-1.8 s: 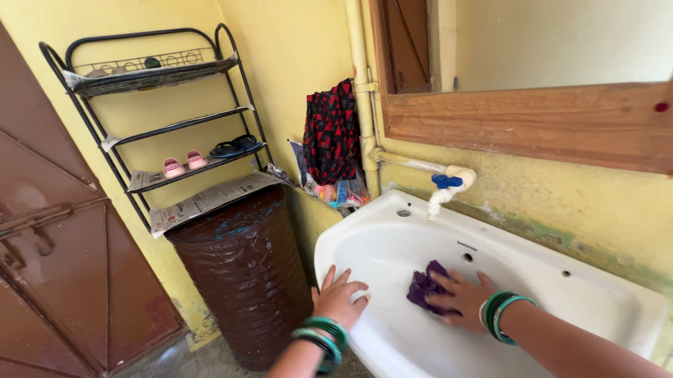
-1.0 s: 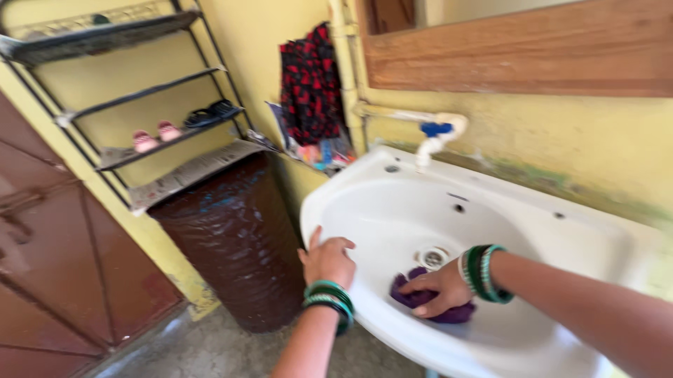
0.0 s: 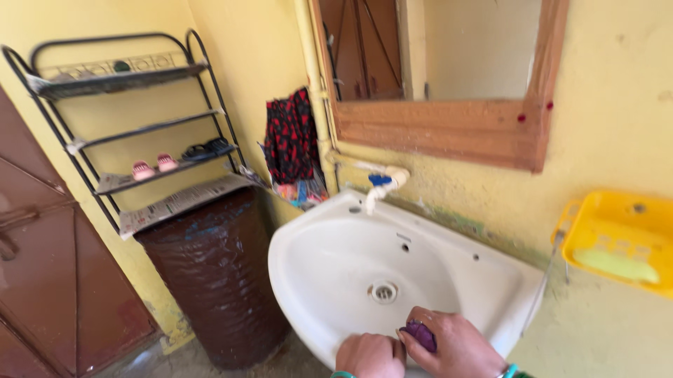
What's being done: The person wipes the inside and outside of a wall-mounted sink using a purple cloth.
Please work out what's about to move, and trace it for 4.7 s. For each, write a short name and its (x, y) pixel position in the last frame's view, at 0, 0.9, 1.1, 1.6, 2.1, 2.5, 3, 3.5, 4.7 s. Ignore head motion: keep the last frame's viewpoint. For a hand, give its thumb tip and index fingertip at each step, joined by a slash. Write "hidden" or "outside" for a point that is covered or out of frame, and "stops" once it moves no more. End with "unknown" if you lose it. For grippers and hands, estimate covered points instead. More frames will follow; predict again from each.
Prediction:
purple cloth: (420, 335) (410, 276) (409, 278) (408, 285) (413, 285) (391, 266) (373, 261) (374, 247) (381, 292)
blue tap handle: (380, 180) hidden hidden (395, 182) (390, 183) (386, 185) stops
left hand: (400, 342)/(394, 360) (407, 199)/(404, 190) (408, 198)/(401, 194) (408, 183)/(399, 187) (395, 179)/(381, 180) (396, 183)/(388, 178) (372, 187)/(363, 183) (361, 237)/(371, 244) (310, 273)/(307, 265)
right hand: (405, 338)/(411, 329) (408, 244)/(402, 259) (407, 245)/(402, 260) (410, 253)/(400, 267) (411, 250)/(402, 265) (400, 239)/(388, 252) (367, 236)/(362, 236) (365, 229)/(367, 229) (359, 291)/(386, 276)

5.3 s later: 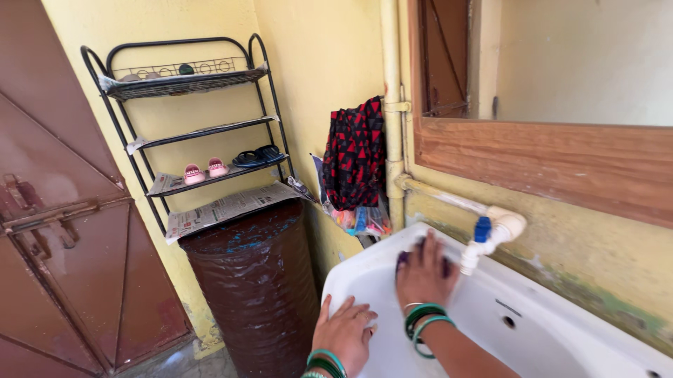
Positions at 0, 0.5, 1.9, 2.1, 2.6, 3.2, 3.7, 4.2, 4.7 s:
purple cloth: (419, 257) (376, 273) (455, 318) (483, 365) outside (458, 343) (476, 372) (462, 310) (462, 308)
left hand: (367, 330)/(374, 318) (371, 305)/(357, 273) (387, 362)/(376, 350) outside/(396, 372) outside (424, 296)/(426, 319) (459, 338)/(444, 322) (449, 263)/(451, 260) (439, 284)/(437, 280)
right hand: (405, 266)/(418, 242) (346, 279)/(348, 251) (429, 360)/(409, 325) outside/(444, 357) (478, 354)/(468, 371) (537, 258)/(520, 288) (548, 280)/(535, 291) (471, 301)/(444, 309) (484, 286)/(468, 294)

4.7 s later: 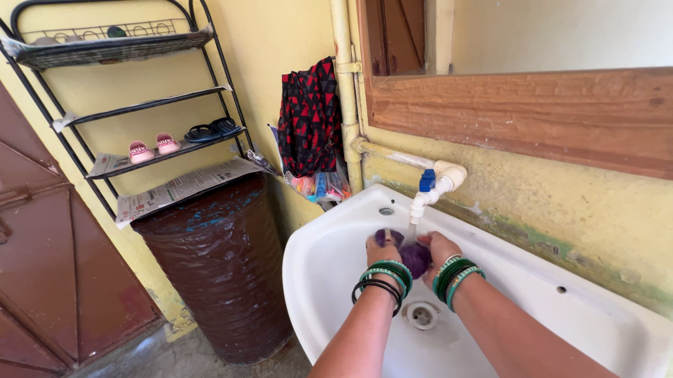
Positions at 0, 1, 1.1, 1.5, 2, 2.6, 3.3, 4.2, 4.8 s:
purple cloth: (410, 255) (407, 252) (411, 253) (415, 265) (417, 284) (435, 260) (405, 320) (321, 210) (305, 306)
left hand: (390, 237)/(389, 234) (398, 226)/(405, 238) (396, 228)/(397, 235) (388, 242)/(396, 254) (422, 253)/(420, 261) (420, 240)/(414, 248) (344, 285)/(340, 279) (297, 243)/(295, 232) (288, 240)/(305, 232)
right hand: (427, 234)/(415, 242) (408, 235)/(400, 240) (412, 233)/(400, 244) (411, 242)/(412, 242) (403, 251)/(421, 257) (450, 214)/(452, 214) (367, 336)/(381, 305) (319, 215)/(320, 203) (300, 324)/(298, 291)

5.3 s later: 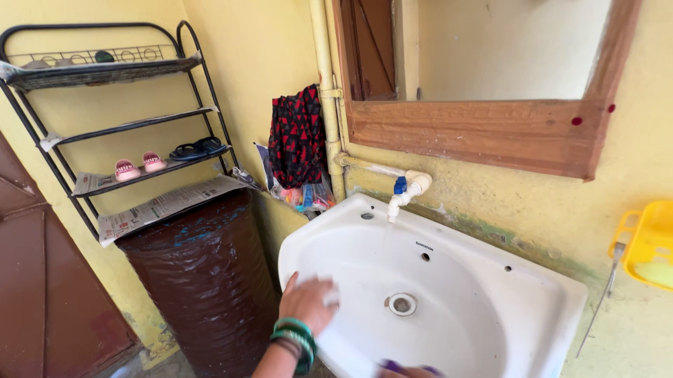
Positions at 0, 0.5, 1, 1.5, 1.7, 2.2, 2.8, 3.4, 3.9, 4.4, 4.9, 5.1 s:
purple cloth: (405, 369) (511, 285) (366, 317) (369, 307) (377, 269) (445, 296) (437, 242) (380, 306) (386, 293) (393, 276) (370, 266) (340, 285)
left hand: (336, 300)/(337, 285) outside (357, 329)/(352, 322) (358, 289)/(361, 289) (360, 300)/(360, 292) (369, 311)/(373, 316) (368, 306)/(372, 304) (354, 289)/(358, 278) (338, 271)/(341, 257) (342, 284)/(337, 272) (316, 272)/(320, 267) (319, 263)/(323, 257)
right hand: outside (476, 293)/(490, 261) (359, 346)/(358, 317) (356, 325)/(350, 309) (363, 302)/(360, 282) (443, 316)/(447, 297) (412, 285)/(423, 238) (392, 326)/(383, 320) (326, 297)/(330, 279) (365, 298)/(366, 275) (354, 294)/(362, 267) (333, 290)/(342, 271)

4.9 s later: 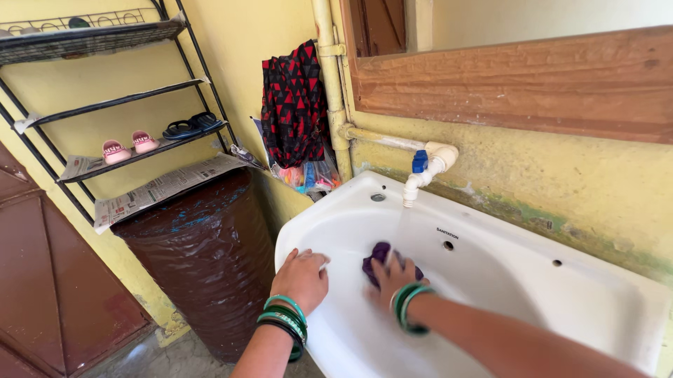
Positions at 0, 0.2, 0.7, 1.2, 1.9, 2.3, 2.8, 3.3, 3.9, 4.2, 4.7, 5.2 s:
purple cloth: (385, 264) (349, 290) (312, 230) (353, 192) (340, 270) (327, 343) (388, 345) (431, 347) (430, 338) stops
blue tap handle: (420, 162) (420, 162) (420, 162) (420, 162) (420, 162) (420, 162) (420, 162) (420, 162) (420, 162) (417, 165) (409, 171) (409, 161)
left hand: (320, 271)/(325, 263) (323, 261)/(328, 252) (313, 241)/(309, 230) (309, 242)/(305, 232) (309, 240)/(297, 222) (340, 260)/(334, 250) (452, 367)/(439, 371) (373, 351)/(353, 359) (366, 348)/(358, 349) (367, 345)/(357, 341) (372, 343)/(362, 335) (381, 345)/(370, 335)
right hand: (367, 292)/(375, 259) (342, 288)/(352, 264) (329, 270)/(322, 246) (352, 205)/(366, 180) (297, 293)/(292, 269) (325, 343)/(315, 313) outside/(445, 366) (397, 311)/(405, 295) (406, 219)/(401, 221) (401, 175)/(434, 150) (390, 181)/(419, 176) (415, 164)/(403, 153)

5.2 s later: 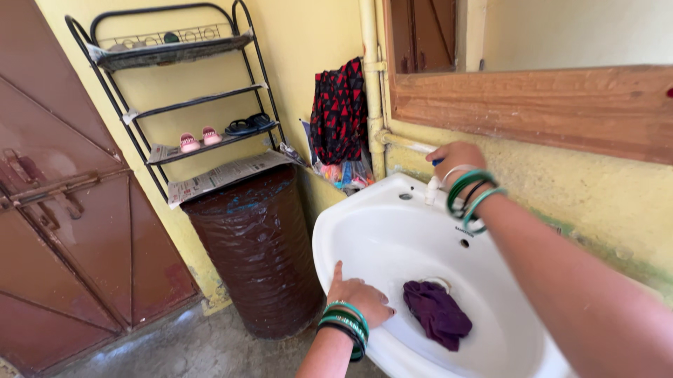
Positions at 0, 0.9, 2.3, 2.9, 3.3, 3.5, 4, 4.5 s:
purple cloth: (437, 313) (424, 298) (342, 210) (347, 270) (354, 344) outside outside outside
blue tap handle: (436, 162) (454, 167) stops
left hand: (394, 310)/(386, 305) (349, 270)/(349, 253) (332, 238)/(319, 224) (316, 250)/(315, 230) (344, 278)/(355, 293) (378, 318)/(376, 325) (476, 359)/(440, 376) (469, 372)/(446, 373)
right hand: (442, 165)/(433, 155) (426, 341)/(403, 314) (345, 209)/(338, 196) (314, 281)/(307, 265) (348, 361)/(347, 355) outside outside outside

